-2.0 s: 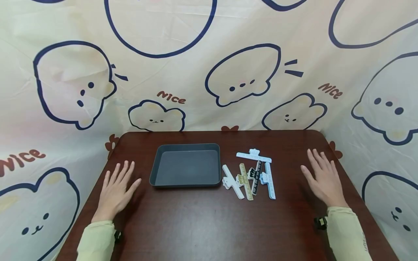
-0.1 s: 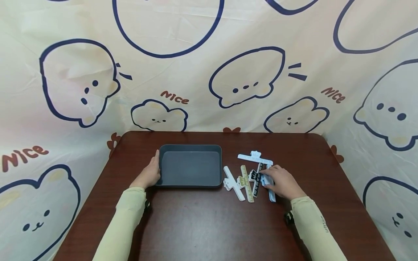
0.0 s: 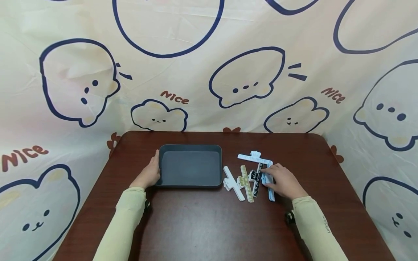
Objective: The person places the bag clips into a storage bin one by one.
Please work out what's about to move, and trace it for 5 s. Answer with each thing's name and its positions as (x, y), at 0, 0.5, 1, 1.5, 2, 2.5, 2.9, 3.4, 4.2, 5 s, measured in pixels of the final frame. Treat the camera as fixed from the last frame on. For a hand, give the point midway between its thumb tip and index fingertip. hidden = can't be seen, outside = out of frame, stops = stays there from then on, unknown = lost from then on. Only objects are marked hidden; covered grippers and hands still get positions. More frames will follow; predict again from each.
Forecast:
light blue bag clip: (270, 181) (276, 168) (278, 167) (284, 160) (284, 161) (285, 160) (285, 161) (282, 157) (280, 161) (272, 158)
right hand: (258, 178) (272, 160) (276, 162) (284, 158) (285, 160) (287, 159) (286, 163) (283, 159) (282, 162) (272, 159)

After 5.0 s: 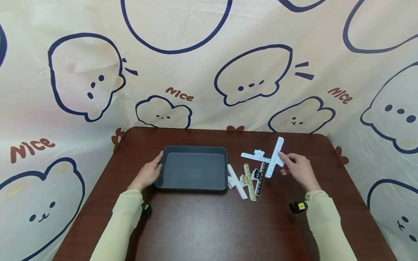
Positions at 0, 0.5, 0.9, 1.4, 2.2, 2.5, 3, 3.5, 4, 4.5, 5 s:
light blue bag clip: (276, 157) (266, 153) (253, 150) (238, 148) (217, 148) (211, 151) (201, 151) (190, 158) (185, 165) (183, 169) (177, 171)
right hand: (276, 159) (267, 154) (253, 150) (238, 147) (217, 147) (211, 150) (201, 151) (190, 158) (185, 165) (183, 167) (176, 167)

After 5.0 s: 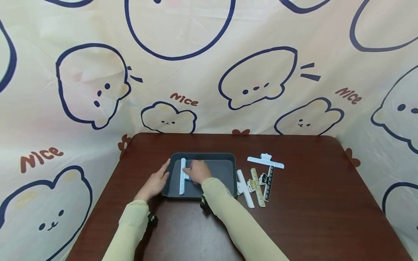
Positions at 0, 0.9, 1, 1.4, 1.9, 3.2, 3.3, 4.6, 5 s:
right hand: (182, 172) (180, 172) (180, 172) (181, 173) (181, 173) (184, 164) (190, 160) (259, 152) (258, 155)

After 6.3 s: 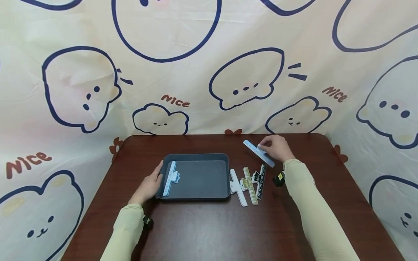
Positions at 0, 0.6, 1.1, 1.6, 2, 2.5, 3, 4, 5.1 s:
light blue bag clip: (259, 153) (259, 153) (254, 151) (251, 153) (242, 151) (239, 154) (229, 156) (213, 159) (198, 164)
right hand: (255, 147) (257, 145) (255, 146) (252, 148) (244, 147) (241, 150) (230, 151) (214, 155) (200, 161)

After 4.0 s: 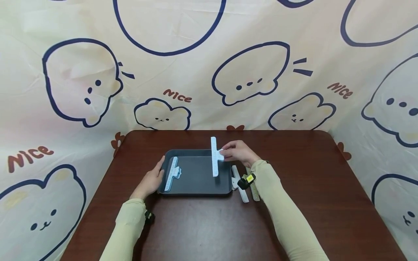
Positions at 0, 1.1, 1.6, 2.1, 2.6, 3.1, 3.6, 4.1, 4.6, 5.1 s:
light blue bag clip: (216, 156) (200, 161) (194, 166) (191, 168) (186, 169) (185, 171) stops
right hand: (216, 151) (202, 157) (195, 161) (191, 163) (186, 164) (185, 167) (184, 169) (184, 169) (184, 169) (191, 163)

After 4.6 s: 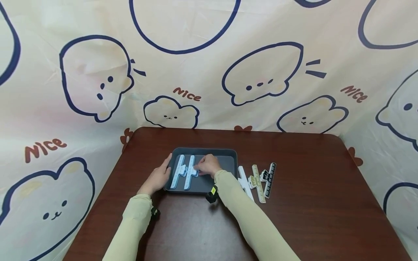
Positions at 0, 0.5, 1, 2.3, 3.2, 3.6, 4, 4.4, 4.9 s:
black patterned bag clip: (269, 181) (269, 181) (269, 181) (276, 179) (279, 161) (281, 160) (279, 163) stops
right hand: (191, 167) (198, 162) (230, 153) (260, 175) (271, 158) (272, 154) (272, 157) stops

